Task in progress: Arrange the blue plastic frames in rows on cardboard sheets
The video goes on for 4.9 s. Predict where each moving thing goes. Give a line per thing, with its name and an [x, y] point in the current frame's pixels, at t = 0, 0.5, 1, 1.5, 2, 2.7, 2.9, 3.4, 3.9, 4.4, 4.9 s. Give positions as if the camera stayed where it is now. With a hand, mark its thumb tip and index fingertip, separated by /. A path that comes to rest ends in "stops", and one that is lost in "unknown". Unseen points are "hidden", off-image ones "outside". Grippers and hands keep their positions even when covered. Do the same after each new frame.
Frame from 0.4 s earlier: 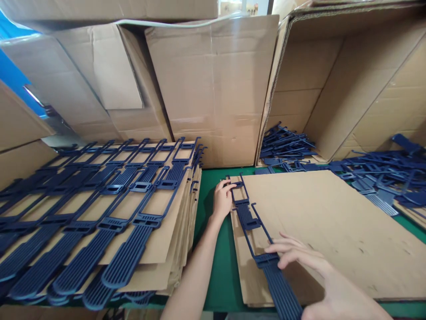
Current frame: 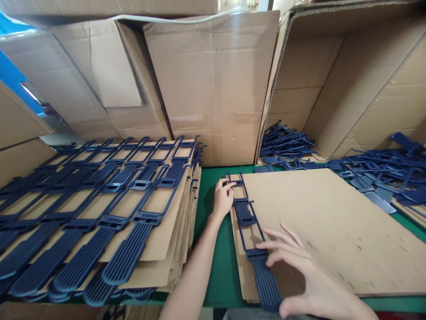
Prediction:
blue plastic frame with ribbed paddle: [241, 201] [241, 200] [240, 196] [239, 192] stops
blue plastic frame with ribbed paddle: [256, 253] [254, 259] [251, 252] [247, 239] [247, 243] stops
blue plastic frame with ribbed paddle: [272, 168] [272, 168] [272, 168] [272, 168] [270, 168] [275, 162] [280, 153] [260, 195] [265, 195] [268, 188] [261, 194]
left hand: [229, 189]/[237, 184] [230, 188]/[236, 183] [231, 189]/[236, 183] [244, 195]/[250, 189] [263, 215]/[257, 196] [257, 215]/[255, 196] [256, 208]/[254, 191] [253, 207]/[252, 196] [254, 207]/[249, 190] [253, 207]/[250, 190] [232, 192]/[230, 177]
right hand: outside/[270, 272] outside/[266, 279] [273, 315]/[258, 268] [280, 246]/[272, 234] [270, 168]/[264, 166] [275, 160]/[274, 159] [280, 154]/[279, 151] [269, 196]/[259, 198] [274, 196]/[263, 197] [278, 190]/[268, 189] [270, 196]/[263, 197]

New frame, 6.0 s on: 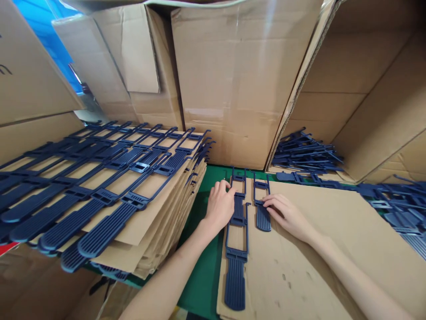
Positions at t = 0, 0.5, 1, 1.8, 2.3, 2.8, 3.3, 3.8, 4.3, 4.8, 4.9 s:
blue plastic frame with ribbed paddle: hidden [298, 178] [298, 178] [298, 178] [298, 177] [307, 173] [300, 212] [298, 211] [302, 217] [303, 220] [303, 223]
left hand: [231, 196]/[237, 191] [251, 213]/[252, 201] stops
right hand: [270, 208]/[265, 209] [261, 219]/[258, 202] [261, 227]/[255, 203] [273, 207]/[268, 189] [296, 180]/[297, 178] [306, 175]/[304, 171] [319, 198]/[310, 203] [303, 196]/[303, 196] [315, 195]/[302, 192] [298, 203]/[293, 197] [297, 202]/[291, 197]

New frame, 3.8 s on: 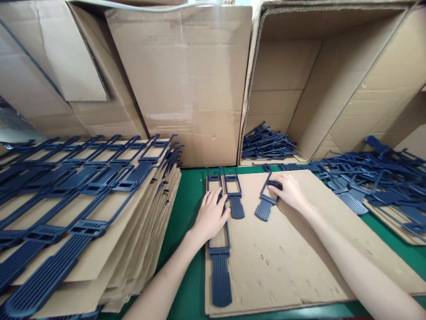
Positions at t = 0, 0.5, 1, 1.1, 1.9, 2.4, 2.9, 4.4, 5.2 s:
blue plastic frame with ribbed paddle: [268, 198] [272, 203] [272, 205] [272, 207] [257, 244] [253, 261] [248, 259] stops
left hand: [228, 209]/[228, 196] [228, 208]/[228, 197] [228, 209]/[228, 198] [228, 209]/[228, 198] [230, 209]/[230, 195] [227, 208]/[227, 195] [226, 209]/[228, 197] [227, 211]/[230, 198] [213, 212]/[222, 205]
right hand: [271, 184]/[270, 184] [279, 181]/[269, 181] [268, 191]/[263, 186] [266, 190]/[261, 187] [251, 216]/[246, 212] [247, 230]/[240, 227] [244, 229]/[238, 226] [242, 229]/[234, 209] [244, 226]/[238, 221]

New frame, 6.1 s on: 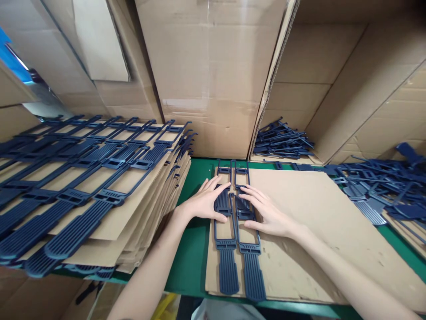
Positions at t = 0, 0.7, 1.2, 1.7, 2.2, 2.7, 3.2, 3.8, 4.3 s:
left hand: [226, 223]/[231, 185] [228, 225]/[232, 190] [228, 223]/[229, 190] [226, 227]/[232, 194] [225, 231]/[234, 191] [223, 224]/[232, 191] [231, 226]/[234, 195] [230, 226]/[230, 195] [229, 223]/[234, 193]
right hand: [246, 225]/[239, 197] [247, 220]/[241, 207] [248, 218]/[243, 209] [248, 221]/[241, 210] [249, 217]/[248, 211] [249, 217]/[246, 211] [242, 238]/[231, 223] [240, 244]/[232, 231] [248, 211]/[243, 194]

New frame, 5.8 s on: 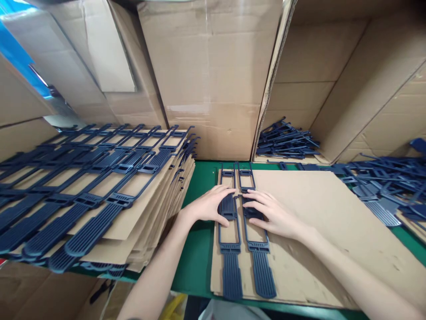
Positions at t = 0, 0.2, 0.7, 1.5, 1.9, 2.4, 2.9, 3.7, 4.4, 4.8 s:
blue plastic frame with ribbed paddle: hidden hidden hidden [304, 166] [304, 166] [304, 166] [304, 166] [303, 162] [276, 191] [266, 186]
left hand: [231, 228]/[237, 191] [231, 227]/[237, 192] [231, 227]/[237, 193] [248, 217]/[246, 192] [251, 215]/[249, 191] [264, 218]/[259, 192] [260, 217]/[256, 189] unknown
right hand: [251, 221]/[244, 208] [251, 219]/[243, 208] [250, 220]/[243, 209] [253, 206]/[247, 197] [253, 207]/[247, 198] [277, 182]/[272, 184] [281, 173]/[276, 175] [288, 151]/[287, 151] [277, 179]/[276, 183] [266, 190]/[262, 189]

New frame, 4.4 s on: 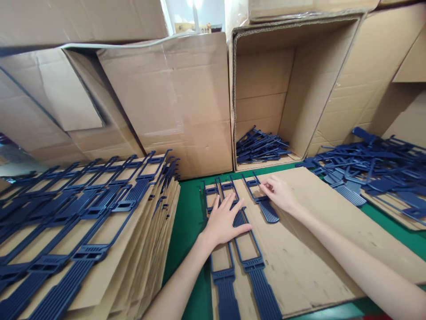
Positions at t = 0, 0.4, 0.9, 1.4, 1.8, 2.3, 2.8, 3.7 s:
blue plastic frame with ribbed paddle: [262, 199] [251, 197] [251, 197] [250, 198] [251, 198] [251, 197] [252, 197] [249, 201]
right hand: [262, 186]/[262, 190] [254, 199]/[251, 199] [256, 202]/[252, 202] stops

